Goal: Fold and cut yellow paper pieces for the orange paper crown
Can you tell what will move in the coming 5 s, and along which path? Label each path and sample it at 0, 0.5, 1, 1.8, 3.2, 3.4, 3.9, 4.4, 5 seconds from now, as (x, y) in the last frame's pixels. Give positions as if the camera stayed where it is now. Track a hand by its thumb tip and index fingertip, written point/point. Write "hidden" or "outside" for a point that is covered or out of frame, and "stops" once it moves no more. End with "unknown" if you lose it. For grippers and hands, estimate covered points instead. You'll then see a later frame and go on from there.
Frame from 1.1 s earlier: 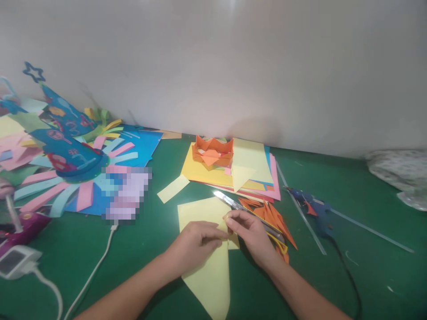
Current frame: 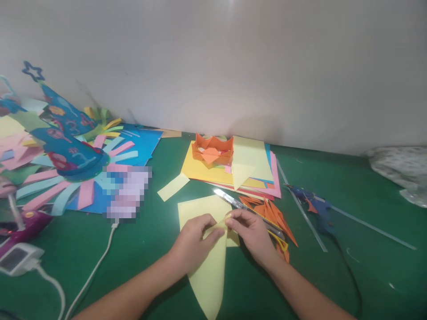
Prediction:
pale yellow paper sheet: (210, 271) (211, 273) (216, 274) (215, 276) (208, 234) (206, 230) (204, 225) stops
left hand: (220, 229)/(210, 236) (221, 231)/(212, 239) (222, 231)/(209, 242) (223, 233)/(210, 247) (196, 196)/(189, 207) (191, 190)/(184, 201) (185, 187)/(183, 192) (191, 197)/(197, 194) (194, 206)/(199, 205)
right hand: (226, 219)/(227, 222) (226, 222)/(227, 224) (228, 218)/(229, 223) (232, 217)/(234, 225) (219, 229)/(229, 240) (222, 228)/(231, 239) (236, 226)/(240, 231) (235, 248)/(217, 226) (230, 239)/(206, 231)

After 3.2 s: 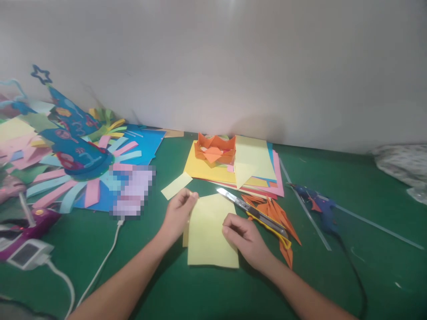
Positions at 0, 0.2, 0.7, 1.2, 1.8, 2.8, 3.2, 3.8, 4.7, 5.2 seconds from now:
pale yellow paper sheet: (211, 231) (209, 228) (207, 222) (208, 221) (209, 221) (214, 211) stops
left hand: (199, 194)/(192, 205) (194, 188)/(187, 199) (188, 186)/(187, 190) (194, 196)/(200, 193) (197, 204)/(202, 203) (212, 218)/(212, 214) (208, 215)/(202, 218) (209, 218)/(204, 223) (206, 217)/(210, 214) (211, 216)/(208, 216)
right hand: (222, 227)/(232, 238) (225, 226)/(234, 237) (239, 223)/(243, 229) (238, 245)/(220, 224) (233, 237)/(209, 228) (220, 223)/(219, 222) (230, 215)/(230, 197) (231, 215)/(225, 200) (228, 226)/(210, 222) (228, 227)/(209, 220)

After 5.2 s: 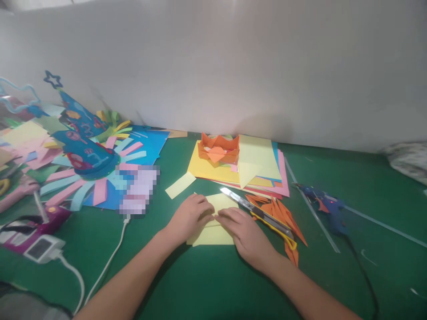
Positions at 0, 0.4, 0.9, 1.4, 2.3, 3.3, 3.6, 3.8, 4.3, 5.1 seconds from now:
left hand: (215, 215)/(212, 215) (213, 215)/(216, 216) (214, 214)/(217, 217) (212, 216)/(217, 219) (213, 213)/(218, 219) (206, 219)/(220, 219) (204, 220)/(220, 218) (206, 221)/(221, 219) (204, 221)/(221, 218) (202, 223)/(221, 218)
right hand: (231, 227)/(213, 219) (242, 223)/(228, 220) (237, 228)/(223, 224) (234, 234)/(217, 227) (236, 232)/(217, 224) (233, 233)/(217, 224) (225, 239)/(216, 227) (223, 238)/(214, 227) (225, 235)/(217, 233) (239, 232)/(228, 222)

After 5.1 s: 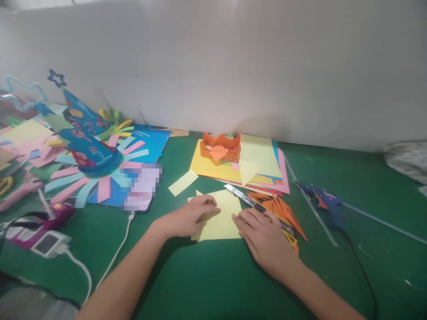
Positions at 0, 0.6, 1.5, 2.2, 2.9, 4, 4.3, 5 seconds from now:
yellow and silver utility knife: (260, 209) (260, 209) (260, 209) (254, 205) (248, 211) (253, 226) (253, 227) (249, 231)
left hand: (206, 219)/(224, 215) (205, 219)/(224, 214) (201, 221)/(225, 213) (214, 217)/(223, 204) (208, 216)/(214, 213) (197, 205)/(205, 213) stops
right hand: (241, 228)/(231, 219) (242, 230)/(233, 219) (216, 236)/(208, 223) (263, 213)/(249, 201) (264, 221)/(243, 210) (265, 231)/(234, 225) (266, 232)/(236, 227) (264, 238)/(231, 228)

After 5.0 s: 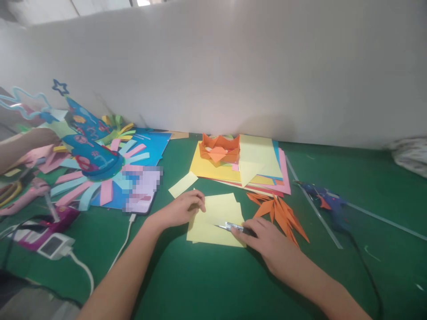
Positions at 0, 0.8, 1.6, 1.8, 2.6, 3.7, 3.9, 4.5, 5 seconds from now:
yellow and silver utility knife: (248, 232) (245, 238) (245, 229) (242, 230) (236, 232) (242, 207) (249, 202) (254, 209) (254, 209)
left hand: (196, 208)/(205, 214) (196, 208)/(205, 214) (202, 208)/(210, 211) (202, 208)/(209, 210) (199, 206)/(207, 216) (200, 215)/(210, 204) (202, 215)/(211, 203) (216, 218)/(218, 199) (209, 200)/(209, 194)
right hand: (264, 240)/(230, 229) (263, 250)/(230, 234) (251, 234)/(226, 226) (248, 234)/(226, 228) (243, 235)/(222, 231) (255, 216)/(242, 212) (255, 210)/(245, 203) (230, 235)/(217, 222) (227, 235)/(215, 224)

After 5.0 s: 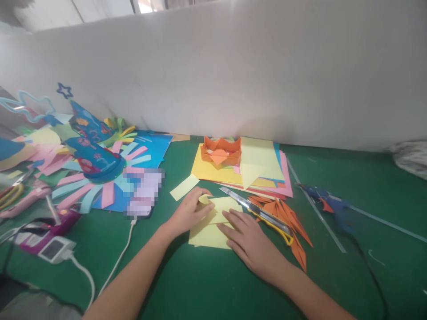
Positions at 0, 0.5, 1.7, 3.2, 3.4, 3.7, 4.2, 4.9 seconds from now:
pale yellow paper sheet: (220, 211) (217, 208) (254, 179) stops
pale yellow paper sheet: (211, 236) (211, 236) (214, 223) (215, 224) (215, 221) (217, 220) (217, 214) (217, 213)
small pale yellow paper strip: (205, 200) (178, 183) (187, 182) (182, 190) stops
left hand: (211, 203)/(211, 197) (181, 185)/(181, 176) (202, 197)/(203, 192) (216, 225)/(215, 208) (214, 219)/(215, 205) (215, 216)/(213, 207) (213, 235)/(211, 210) (205, 225)/(212, 209)
right hand: (230, 238)/(218, 227) (240, 229)/(232, 219) (231, 245)/(223, 230) (239, 226)/(238, 202) (239, 226)/(229, 211) (240, 223)/(233, 205) (235, 233)/(221, 230) (239, 224)/(229, 213)

